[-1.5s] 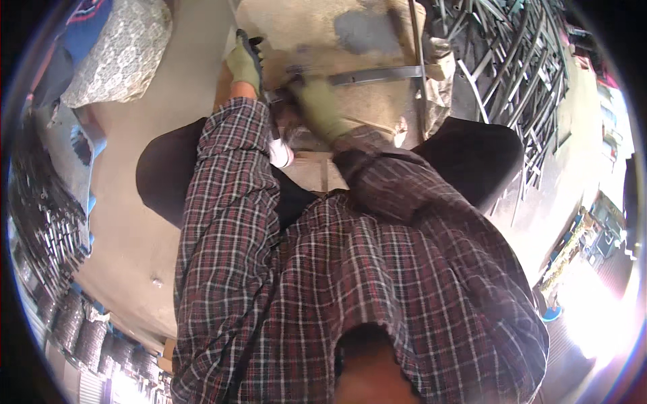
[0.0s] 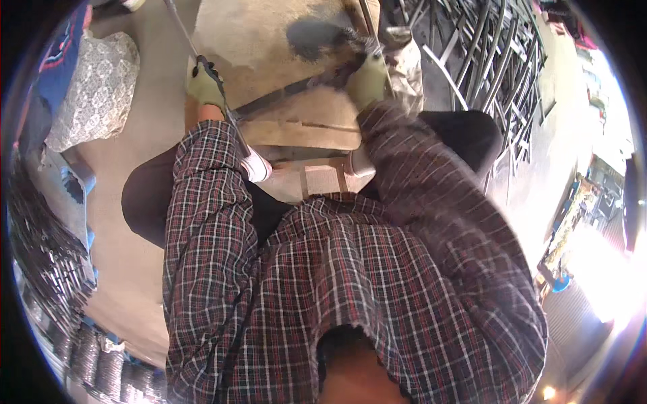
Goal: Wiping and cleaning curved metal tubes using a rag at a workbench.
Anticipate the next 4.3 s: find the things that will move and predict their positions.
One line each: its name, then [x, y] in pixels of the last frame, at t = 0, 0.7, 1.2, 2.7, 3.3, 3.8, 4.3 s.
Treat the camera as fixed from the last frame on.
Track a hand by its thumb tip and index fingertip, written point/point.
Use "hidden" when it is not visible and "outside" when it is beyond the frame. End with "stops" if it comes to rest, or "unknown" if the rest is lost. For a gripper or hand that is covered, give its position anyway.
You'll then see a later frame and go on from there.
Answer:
gray metal tube frame with curved crossbar: [301, 87] [275, 95] [310, 86] [316, 76] [288, 85] [299, 64] [327, 65]
dark steel wool scrubbing wad: [352, 56] [280, 96] [264, 93] [277, 90] [308, 75] [374, 97] [339, 75]
left hand: [202, 56]/[212, 63] [193, 67]/[203, 69] [206, 64]/[219, 67] [187, 77]/[196, 80] [187, 73]/[197, 77] [192, 37]/[201, 42] outside
right hand: [358, 68]/[365, 56] [285, 104]/[290, 93] [257, 104]/[258, 91] [289, 99]/[283, 81] [322, 84]/[318, 69] [362, 87]/[366, 83] [353, 62]/[337, 57]

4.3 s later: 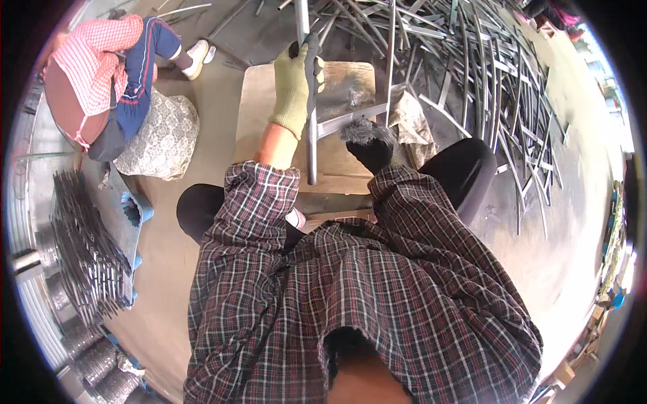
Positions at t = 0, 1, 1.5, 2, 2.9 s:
gray metal tube frame with curved crossbar: [339, 123] [287, 23] [416, 3] [342, 28] [317, 15]
dark steel wool scrubbing wad: [362, 134] [353, 32] [298, 33] [383, 5] [346, 3]
left hand: [310, 37]/[315, 52] [217, 102]/[196, 85] [268, 82]/[276, 76] [275, 85]/[284, 91] [239, 101]/[238, 108]
right hand: [371, 122]/[358, 119] outside [309, 50]/[296, 25] [391, 26]/[390, 11] [387, 19]/outside

